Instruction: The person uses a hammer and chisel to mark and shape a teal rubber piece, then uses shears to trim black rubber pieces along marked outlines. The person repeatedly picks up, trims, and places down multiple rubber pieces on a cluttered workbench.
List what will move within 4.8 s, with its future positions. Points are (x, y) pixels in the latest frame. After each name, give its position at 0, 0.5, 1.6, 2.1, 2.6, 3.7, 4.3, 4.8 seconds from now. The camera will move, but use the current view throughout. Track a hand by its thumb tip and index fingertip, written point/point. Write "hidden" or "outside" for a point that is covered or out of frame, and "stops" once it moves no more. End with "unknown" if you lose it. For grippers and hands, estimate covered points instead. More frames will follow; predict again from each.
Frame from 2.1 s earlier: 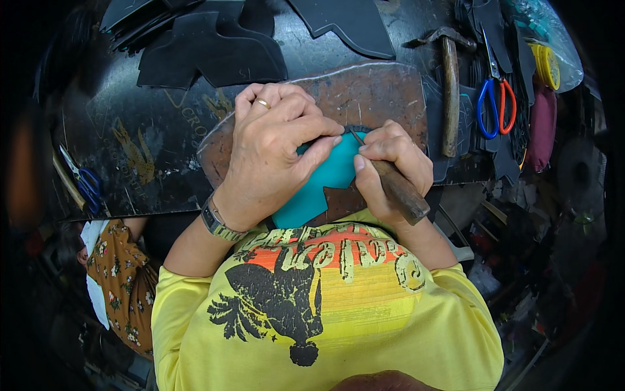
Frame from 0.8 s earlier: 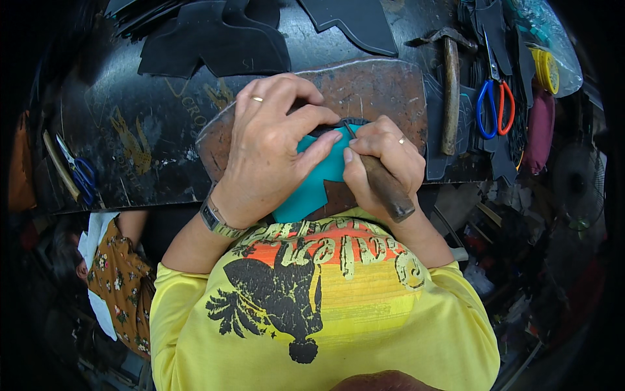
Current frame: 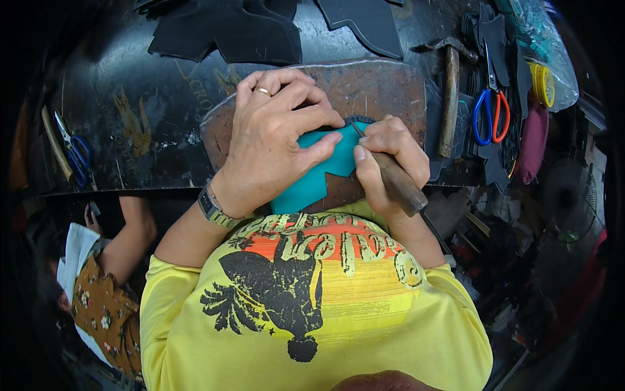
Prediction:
teal rubber piece with black edging: (320, 167) (315, 168) (305, 165) (314, 171) (323, 172) (322, 176) (329, 149) (332, 151)
wooden-handled awl: (393, 176) (375, 177) (369, 163) (374, 169) (394, 167) (382, 175) (455, 95) (444, 155)
wooden-handled hammer: (451, 85) (451, 85) (451, 85) (451, 85) (451, 85) (451, 85) (450, 66) (427, 89)
left hand: (326, 137)/(330, 123) (323, 137)/(327, 119) (293, 145)/(281, 110) (313, 143)/(317, 123) (320, 153)/(329, 137) (320, 150)/(326, 135) (319, 124)/(318, 111) (322, 127)/(319, 115)
right hand: (356, 150)/(366, 147) (345, 147)/(353, 145) (341, 141)/(350, 142) (345, 145)/(352, 143) (355, 149)/(364, 145) (345, 151)/(351, 148) (436, 86)/(460, 87) (409, 126)/(422, 92)

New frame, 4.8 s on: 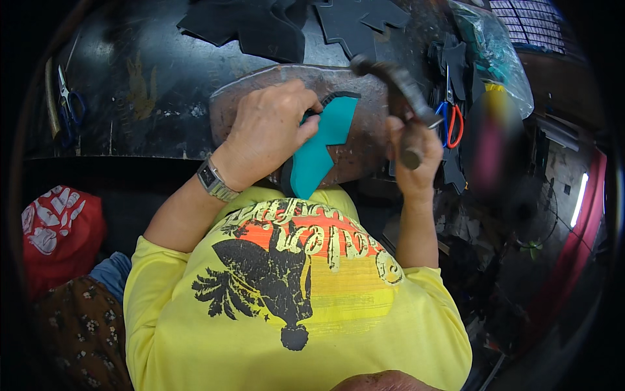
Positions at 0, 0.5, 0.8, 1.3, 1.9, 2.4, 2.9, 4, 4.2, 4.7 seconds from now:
wooden-handled awl: (412, 147) (403, 165) (407, 154) (361, 151) (379, 165) (376, 165) (393, 121) (381, 43) (377, 30) hidden
wooden-handled hammer: (398, 96) (389, 114) (397, 113) (367, 121) (381, 127) (375, 130) (403, 103) (417, 89) (389, 90) (393, 126)
left hand: (314, 120)/(312, 110) (315, 121)/(313, 112) (315, 121)/(312, 112) (313, 122)/(310, 111) (305, 131)/(306, 120) (305, 136)/(309, 127) (308, 129)/(305, 123) (306, 128)/(301, 119) (312, 124)/(306, 116) (314, 130)/(307, 125)
right hand: (384, 123)/(394, 98) (380, 145)/(389, 117) (393, 148)/(395, 119) (374, 155)/(374, 112) (372, 161)/(372, 128) (374, 165)/(374, 133) (395, 131)/(404, 100) (392, 115)/(402, 88) (384, 117)/(391, 92) (377, 148)/(385, 114)

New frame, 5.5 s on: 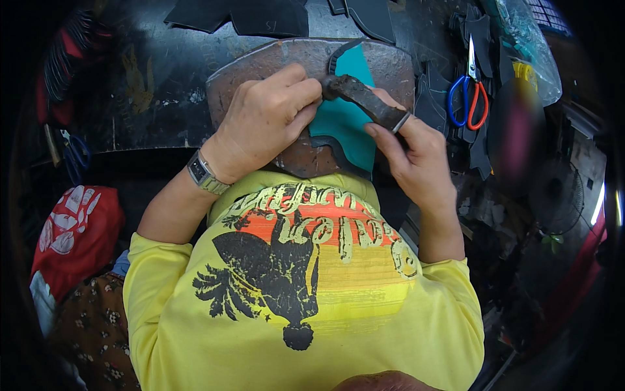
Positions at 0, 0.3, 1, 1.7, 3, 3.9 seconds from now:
teal rubber piece with black edging: (344, 115) (343, 109) (340, 108) (342, 93) (349, 103) (343, 88)
wooden-handled hammer: (373, 108) (372, 105) (370, 112) (360, 118) (407, 127) (424, 118)
left hand: (313, 103)/(311, 98) (315, 97)/(311, 92) (303, 101)/(302, 94) (302, 110)/(296, 104) (311, 134)/(318, 119) (327, 88)/(318, 58)
right hand: (379, 133)/(372, 100) (374, 131)/(369, 94) (368, 136)/(367, 101) (365, 145)/(360, 104) (372, 146)/(379, 108) (411, 150)/(421, 119)

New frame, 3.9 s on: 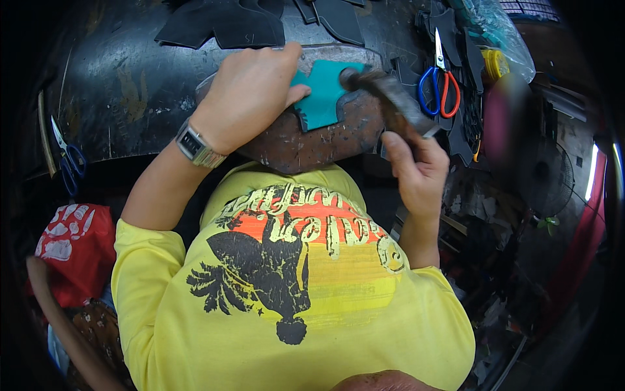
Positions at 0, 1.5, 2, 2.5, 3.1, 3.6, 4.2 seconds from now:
teal rubber piece with black edging: (317, 88) (302, 98) (301, 95) (302, 95) (310, 89) (303, 100) (304, 124)
wooden-handled hammer: (394, 106) (360, 123) (360, 122) (362, 120) (374, 118) (366, 117) (364, 120)
left hand: (303, 90)/(293, 64) (328, 76)/(341, 44) (339, 48)/(339, 36) (344, 50)/(340, 41) (327, 16)/(319, 15) (306, 56)/(293, 42) (297, 105)/(314, 79)
right hand: (385, 136)/(391, 108) (359, 147)/(363, 122) (357, 146)/(362, 125) (360, 142)/(363, 128) (373, 140)/(377, 115) (367, 140)/(368, 114) (367, 146)/(365, 117)

